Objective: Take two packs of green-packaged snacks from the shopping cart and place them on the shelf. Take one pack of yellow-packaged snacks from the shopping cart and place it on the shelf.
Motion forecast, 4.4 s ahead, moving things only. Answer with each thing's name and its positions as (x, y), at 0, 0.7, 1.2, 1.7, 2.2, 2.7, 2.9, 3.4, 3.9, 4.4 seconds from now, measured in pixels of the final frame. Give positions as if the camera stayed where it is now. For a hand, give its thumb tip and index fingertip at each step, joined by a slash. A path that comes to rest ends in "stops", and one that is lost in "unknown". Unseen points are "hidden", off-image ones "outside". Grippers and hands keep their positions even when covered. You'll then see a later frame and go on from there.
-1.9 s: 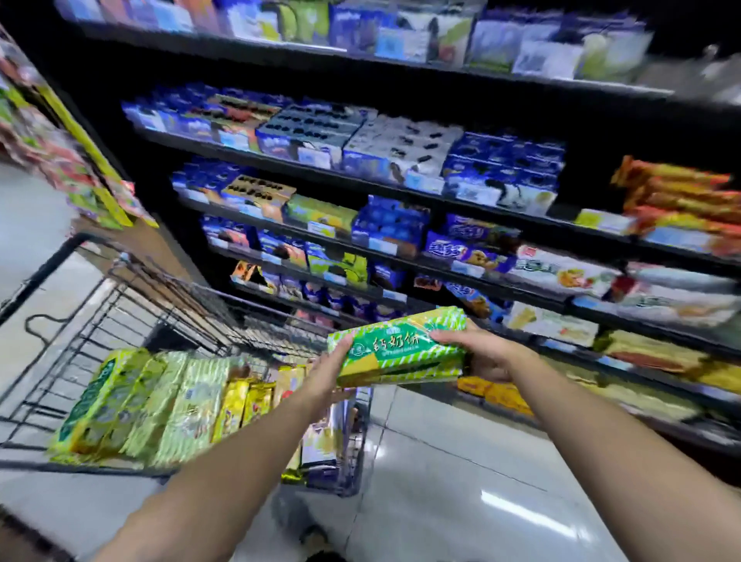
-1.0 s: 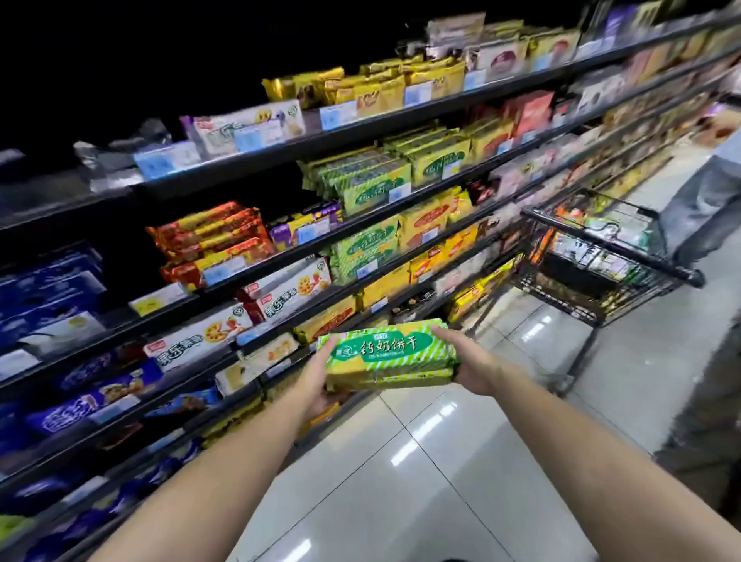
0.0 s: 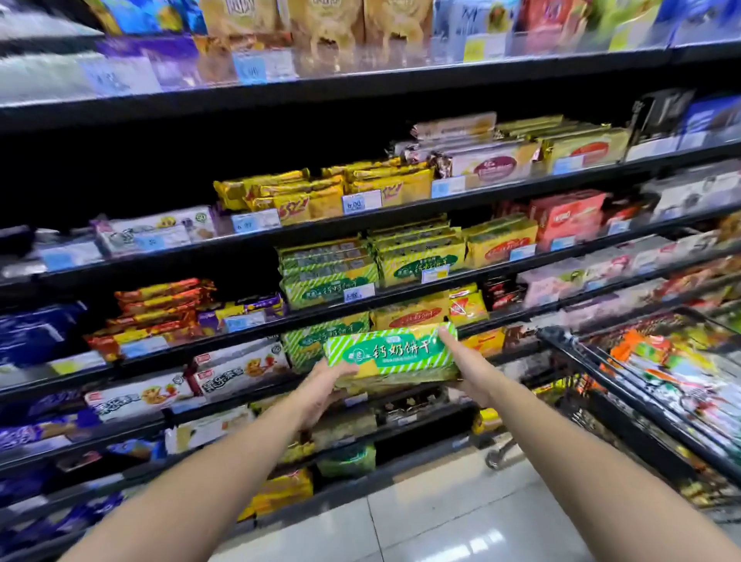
green striped biscuit packs: (391, 356) (339, 291) (333, 262) (326, 257) stops
left hand: (359, 369)/(354, 361) (305, 309)/(293, 295) (302, 277)/(289, 270) (298, 271)/(266, 254) (302, 278)/(267, 261) (304, 316)/(285, 304) (301, 355)/(290, 348) (132, 554)/(125, 538) outside outside
right hand: (435, 325)/(437, 344) (380, 304)/(375, 275) (372, 264)/(374, 244) (361, 254)/(374, 225) (372, 258)/(383, 244) (379, 298)/(378, 293) (367, 333)/(363, 325) (224, 480)/(223, 458) outside outside

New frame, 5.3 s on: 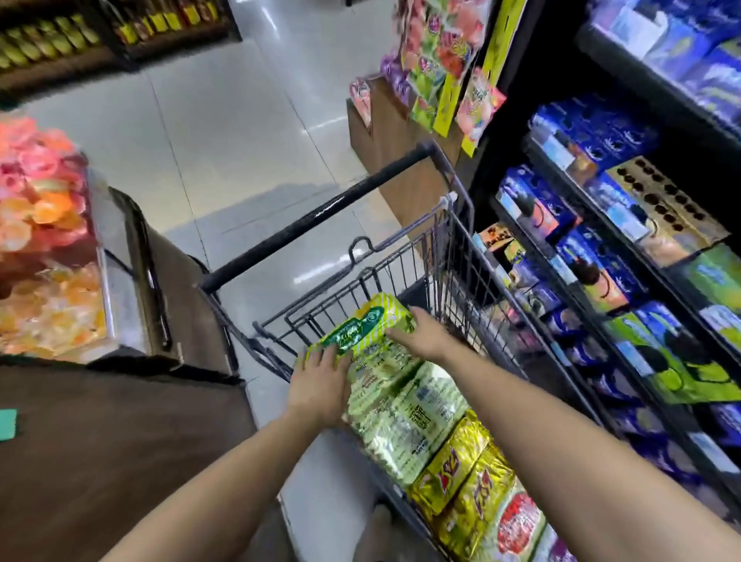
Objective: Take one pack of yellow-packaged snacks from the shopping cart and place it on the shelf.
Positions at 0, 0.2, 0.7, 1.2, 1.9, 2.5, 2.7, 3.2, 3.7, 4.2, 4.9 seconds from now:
yellow striped biscuit pack with green oval: (360, 331) (361, 331) (365, 336) (485, 377) outside outside hidden hidden hidden hidden hidden
left hand: (348, 375)/(348, 346) (340, 372)/(343, 343) (341, 377)/(335, 347) (457, 385)/(445, 355) unknown
right hand: (383, 331)/(412, 306) (374, 315)/(410, 304) (371, 312)/(410, 308) (526, 375)/(545, 359) unknown

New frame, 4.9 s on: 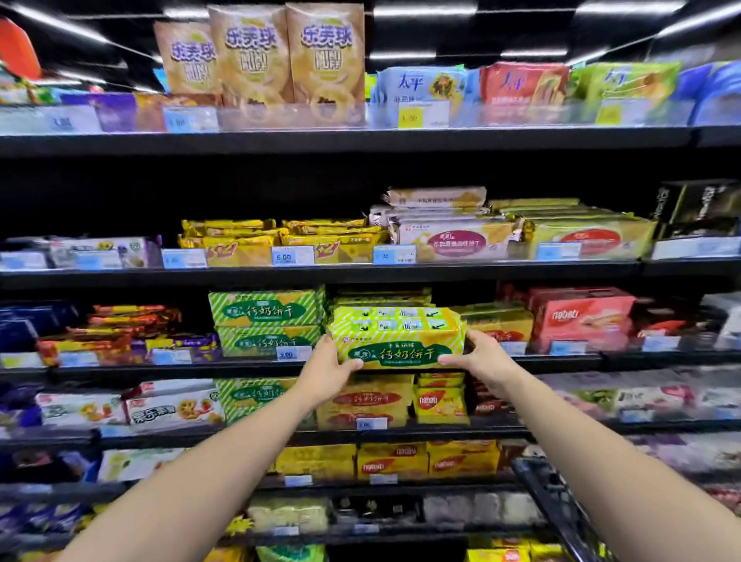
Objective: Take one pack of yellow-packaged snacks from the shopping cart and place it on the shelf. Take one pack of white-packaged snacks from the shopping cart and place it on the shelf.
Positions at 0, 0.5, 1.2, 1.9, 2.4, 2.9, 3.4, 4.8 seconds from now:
yellow striped biscuit pack with green oval: (397, 338) (387, 305) (382, 305) (359, 307) stops
left hand: (362, 359)/(342, 337) (356, 317)/(331, 308) (353, 326)/(348, 328) (374, 360)/(367, 341) (352, 442)/(345, 429) outside outside outside
right hand: (437, 364)/(442, 339) (422, 318)/(434, 308) (413, 313)/(433, 318) (416, 342)/(432, 354) (404, 429)/(414, 420) (33, 540)/(66, 520) outside outside

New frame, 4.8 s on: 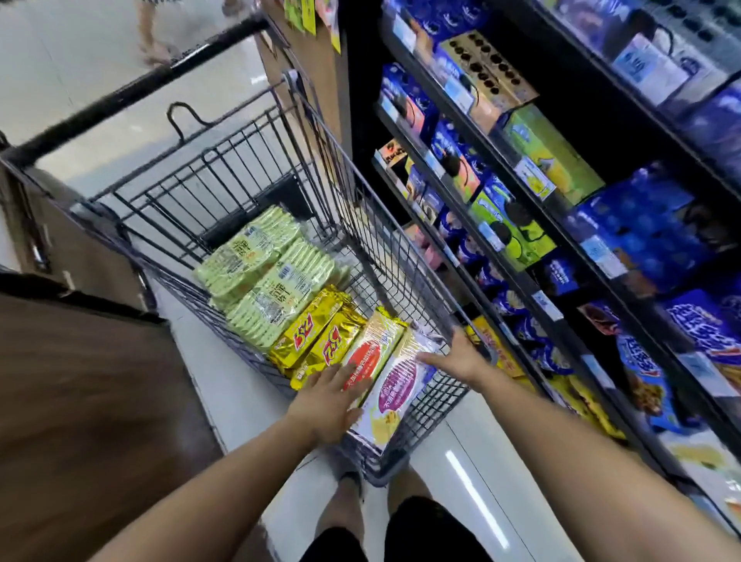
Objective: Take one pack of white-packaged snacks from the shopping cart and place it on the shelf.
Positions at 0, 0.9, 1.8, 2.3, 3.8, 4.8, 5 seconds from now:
white biscuit pack with purple oval: (396, 388) (413, 374) outside outside hidden hidden hidden
left hand: (359, 408)/(367, 375) (369, 378)/(367, 362) outside outside unknown
right hand: (416, 356)/(454, 325) (433, 334)/(445, 319) outside outside unknown

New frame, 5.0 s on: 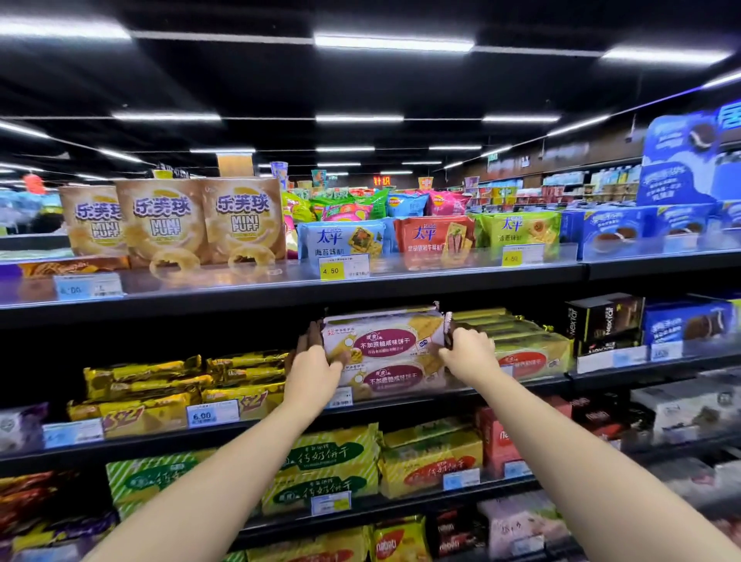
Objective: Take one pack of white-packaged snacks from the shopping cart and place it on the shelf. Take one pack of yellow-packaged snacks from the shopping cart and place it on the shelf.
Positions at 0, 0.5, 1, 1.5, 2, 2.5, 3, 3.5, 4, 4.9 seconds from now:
left hand: (342, 355)/(308, 322) (358, 451)/(338, 417) outside unknown
right hand: (441, 348)/(454, 350) (436, 435)/(442, 408) outside outside unknown

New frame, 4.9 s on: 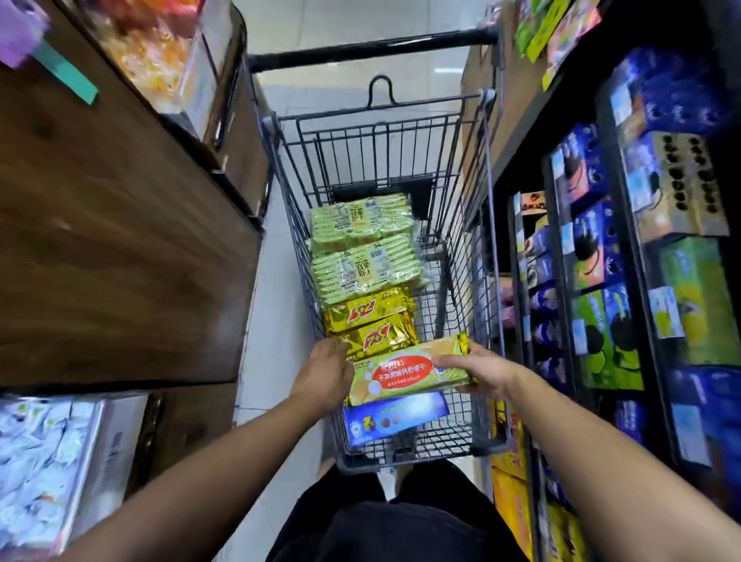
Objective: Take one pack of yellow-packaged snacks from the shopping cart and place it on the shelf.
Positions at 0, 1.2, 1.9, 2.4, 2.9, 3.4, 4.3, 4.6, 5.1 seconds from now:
yellow biscuit pack with red oval: (406, 371) outside hidden hidden hidden hidden hidden hidden hidden
left hand: (349, 361)/(348, 343) outside unknown
right hand: (432, 365)/(439, 354) outside unknown

